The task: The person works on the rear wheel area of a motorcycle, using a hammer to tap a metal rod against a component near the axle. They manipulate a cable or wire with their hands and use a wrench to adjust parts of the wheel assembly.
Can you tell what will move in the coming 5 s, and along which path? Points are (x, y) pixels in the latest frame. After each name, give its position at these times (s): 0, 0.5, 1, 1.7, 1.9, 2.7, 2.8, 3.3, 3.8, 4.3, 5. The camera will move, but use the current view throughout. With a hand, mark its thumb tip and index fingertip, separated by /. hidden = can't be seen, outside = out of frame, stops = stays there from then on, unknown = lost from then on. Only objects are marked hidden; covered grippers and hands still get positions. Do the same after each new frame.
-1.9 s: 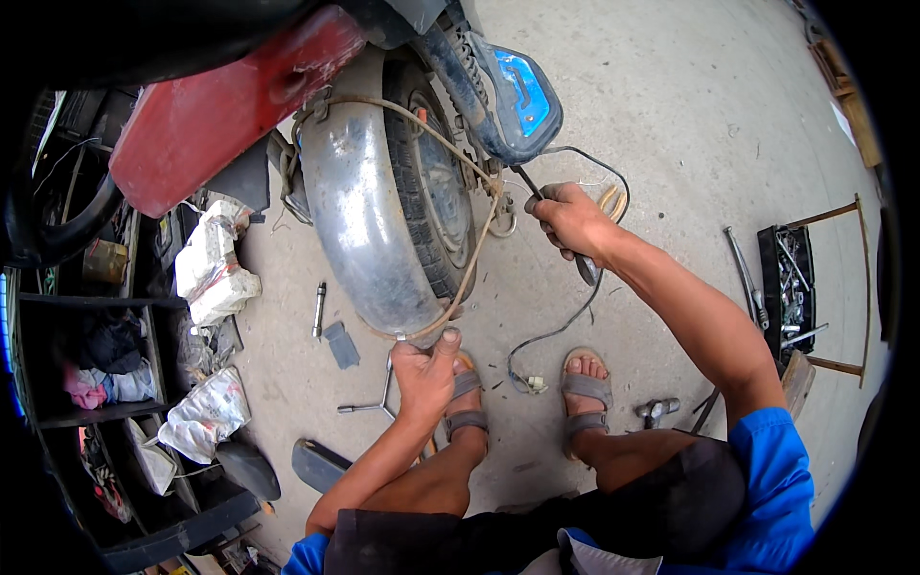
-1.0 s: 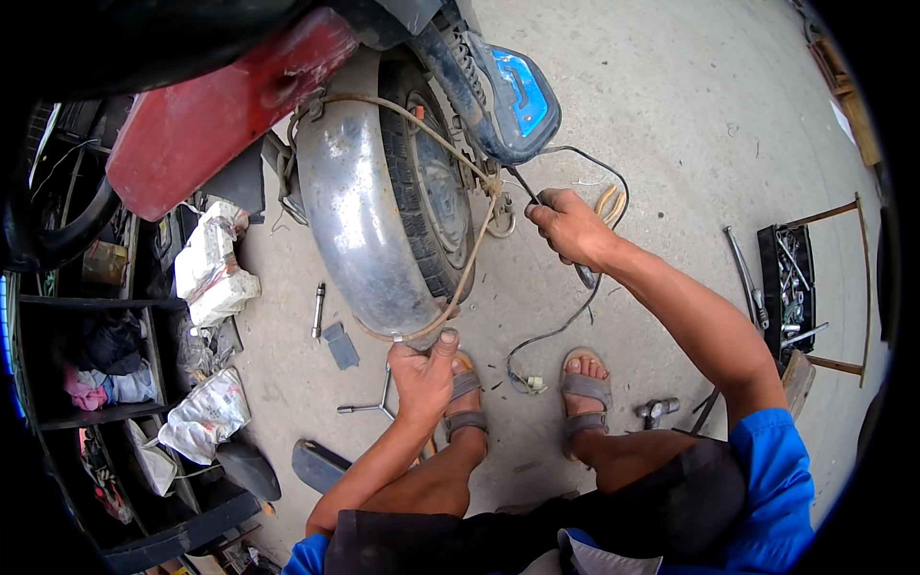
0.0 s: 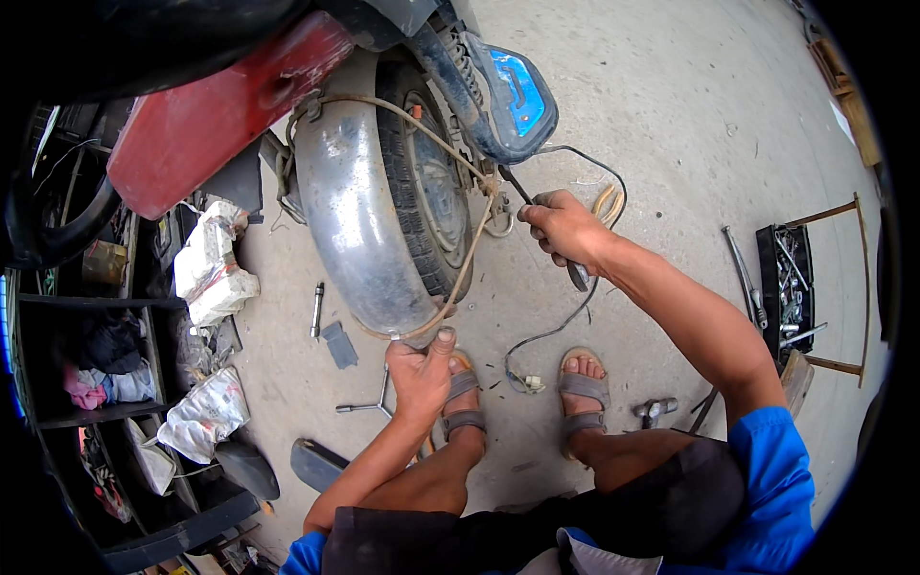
right hand: (523, 212)/(528, 228) (519, 216)/(523, 225) (518, 213)/(529, 219) (524, 203)/(521, 221) (525, 213)/(530, 226) (527, 207)/(526, 222) (527, 207)/(527, 222) (528, 211)/(526, 231) (524, 216)/(527, 235) (529, 219)/(538, 246) (533, 222)/(539, 245)

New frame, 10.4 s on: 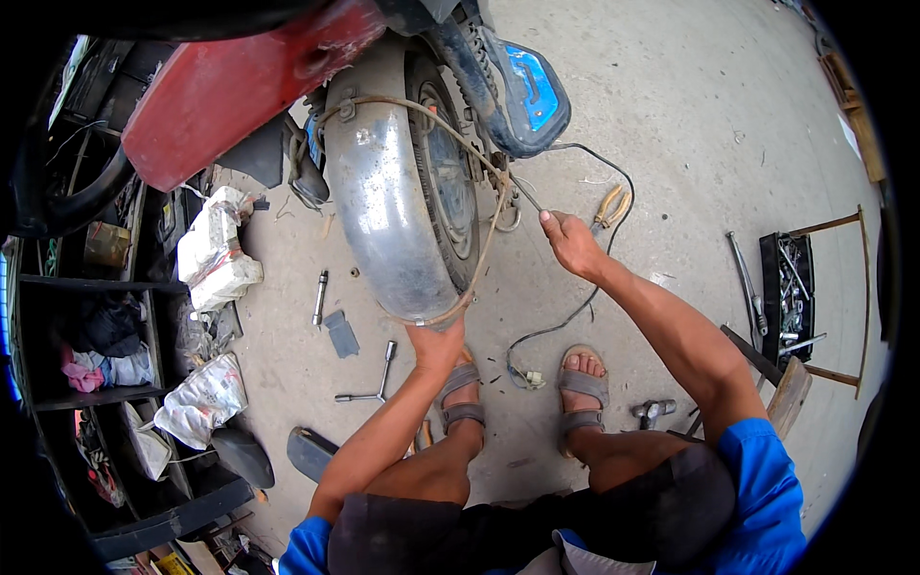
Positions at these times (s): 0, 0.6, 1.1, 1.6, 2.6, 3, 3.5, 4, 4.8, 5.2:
motorcycle wheel with silver fender: (401, 187) (401, 190) (401, 187) (402, 186) (387, 207) (393, 207) (398, 192) (400, 190) (402, 185) (405, 184)
left hand: (465, 298)/(444, 286) (467, 301)/(438, 289) (488, 290)/(461, 283) (473, 298)/(435, 280) (482, 286)/(439, 258) (463, 292)/(413, 267) (474, 286)/(439, 270) (480, 290)/(451, 278) (482, 284)/(457, 266) (482, 285)/(460, 268)

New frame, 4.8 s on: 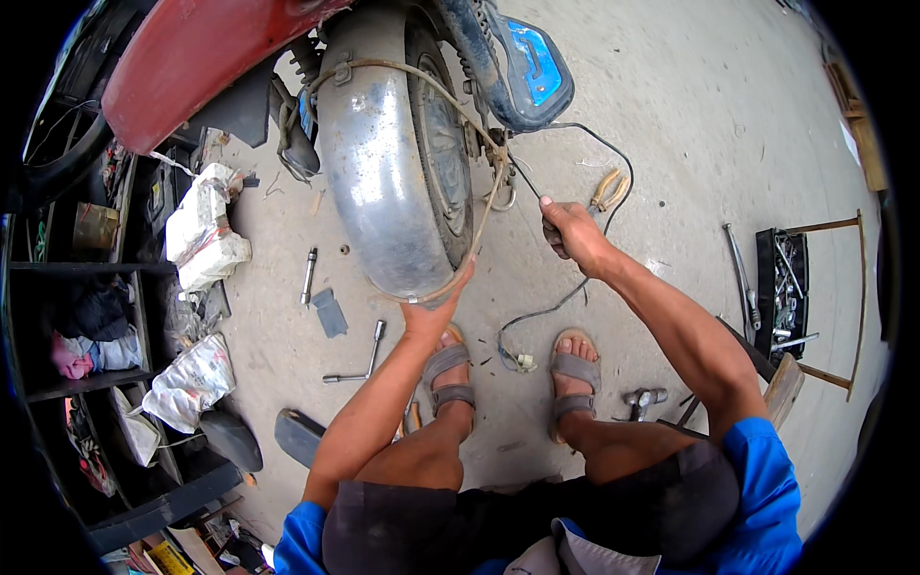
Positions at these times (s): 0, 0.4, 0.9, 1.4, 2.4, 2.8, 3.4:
long black-handled screwdriver: (543, 203) (543, 198) (542, 196) (536, 212) (524, 211) (533, 229) (539, 202)
left hand: (475, 262)/(449, 244) (475, 264)/(453, 246) (476, 262)/(447, 242) (485, 282)/(468, 279) (549, 208)/(540, 234) (529, 224)/(533, 236) (503, 223)/(482, 189)
right hand: (541, 195)/(549, 232) (540, 192)/(555, 228) (541, 191)/(555, 227) (534, 196)/(547, 232) (520, 194)/(519, 226) (528, 211)/(535, 245) (535, 196)/(547, 230)

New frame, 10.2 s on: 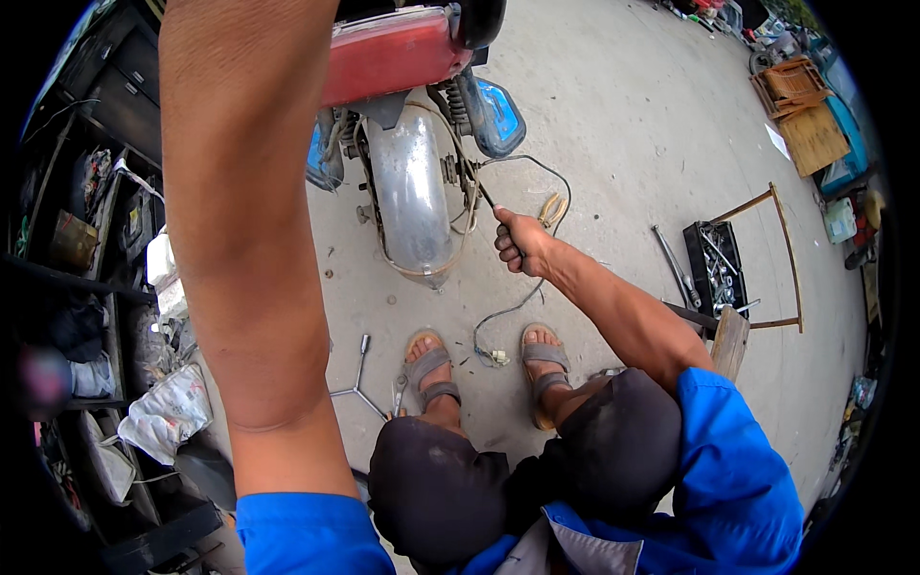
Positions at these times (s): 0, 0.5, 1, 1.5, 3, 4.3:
long black-handled screwdriver: (497, 216) (488, 220) (470, 218) (464, 221) (481, 228) (490, 233)
ball-peen hammer: hidden hidden (655, 369) (655, 369) (641, 289) (593, 335)
right hand: (494, 208)/(509, 231) (485, 209)/(492, 234) (477, 208)/(453, 233) (531, 277)/(520, 266) (605, 282)/(603, 291) (532, 316)/(540, 304)

